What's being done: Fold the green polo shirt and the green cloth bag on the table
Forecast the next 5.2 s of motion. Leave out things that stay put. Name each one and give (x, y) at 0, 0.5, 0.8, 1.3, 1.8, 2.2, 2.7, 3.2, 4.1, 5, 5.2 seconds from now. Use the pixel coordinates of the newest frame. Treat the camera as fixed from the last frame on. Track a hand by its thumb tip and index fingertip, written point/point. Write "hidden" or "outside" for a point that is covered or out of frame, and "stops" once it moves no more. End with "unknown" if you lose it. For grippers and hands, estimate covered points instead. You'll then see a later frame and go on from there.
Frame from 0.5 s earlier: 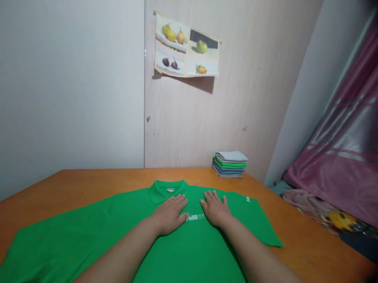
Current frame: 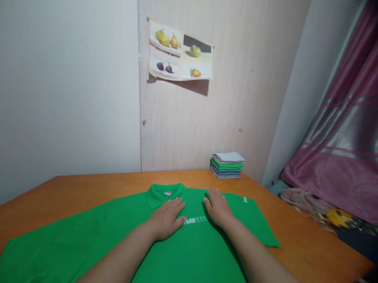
left hand: (187, 220)/(186, 205) (186, 212)/(186, 202) (177, 195)/(182, 198) (166, 186)/(172, 196) (167, 187)/(169, 197) (168, 187)/(169, 198) (157, 196)/(158, 201) (155, 201)/(146, 199) (149, 199)/(138, 193) (173, 204)/(172, 196) (173, 204)/(171, 196)
right hand: (205, 200)/(208, 191) (208, 202)/(210, 195) (204, 203)/(204, 196) (205, 201)/(203, 197) (217, 188)/(215, 193) (201, 194)/(200, 200) (189, 216)/(190, 204) stops

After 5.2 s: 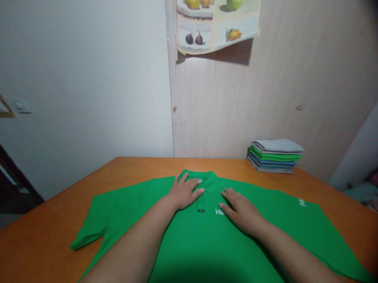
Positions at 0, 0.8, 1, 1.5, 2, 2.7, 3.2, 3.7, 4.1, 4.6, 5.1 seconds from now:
left hand: (204, 191)/(202, 182) (205, 192)/(202, 182) (202, 191)/(201, 182) (207, 201)/(201, 181) (202, 191)/(196, 175) (197, 188)/(189, 174) (197, 188)/(190, 174) (205, 194)/(198, 179) (205, 195)/(198, 179) (201, 188)/(192, 175) (177, 194)/(165, 185)

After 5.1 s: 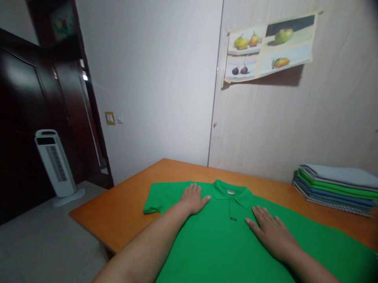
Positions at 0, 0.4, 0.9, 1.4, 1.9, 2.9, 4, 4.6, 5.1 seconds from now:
left hand: (212, 197)/(200, 188) (205, 198)/(192, 188) (199, 202)/(188, 191) (207, 216)/(199, 200) (208, 223)/(202, 205) (194, 202)/(187, 192) (158, 193)/(154, 192) (183, 178)/(181, 177) (196, 182)/(195, 189)

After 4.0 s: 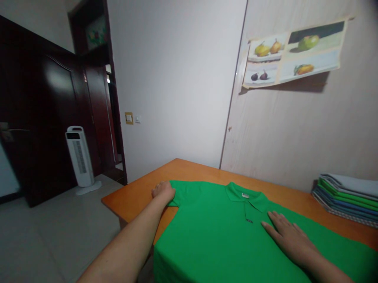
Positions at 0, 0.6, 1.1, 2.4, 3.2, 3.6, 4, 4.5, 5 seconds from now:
left hand: (174, 189)/(170, 188) (200, 177)/(198, 176) (212, 182)/(210, 188) (183, 209)/(185, 212) (198, 221)/(199, 223) (204, 198)/(202, 204) (215, 191)/(216, 190) (219, 201)/(214, 191) (220, 201)/(218, 193)

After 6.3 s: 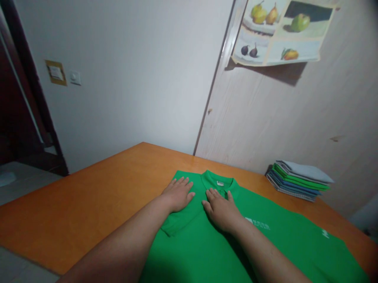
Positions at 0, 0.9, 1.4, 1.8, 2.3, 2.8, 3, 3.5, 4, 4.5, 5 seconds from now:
left hand: (195, 195)/(193, 184) (190, 186)/(192, 185) (181, 180)/(184, 185) (179, 176)/(180, 182) (180, 183)/(183, 184) (180, 186)/(183, 187) (181, 186)/(183, 187) (194, 193)/(189, 184) (187, 187)/(185, 181) (147, 214)/(155, 212) (143, 219)/(146, 219)
right hand: (203, 202)/(205, 192) (197, 206)/(192, 197) (179, 244)/(171, 230) (179, 226)/(175, 217) (171, 243)/(166, 229) (170, 240)/(171, 244) (176, 226)/(174, 222) (195, 200)/(194, 193) (192, 192)/(190, 187) (166, 198)/(169, 188) (163, 200)/(170, 187)

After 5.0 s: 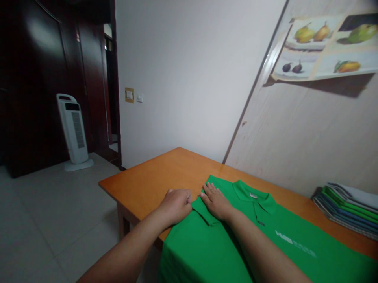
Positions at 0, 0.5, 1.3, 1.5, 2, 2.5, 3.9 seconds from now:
left hand: (187, 205)/(189, 206) (191, 200)/(190, 205) (204, 228)/(211, 222) (208, 219)/(209, 220) (206, 219)/(209, 222) (207, 223)/(216, 227) (213, 234)/(217, 231)

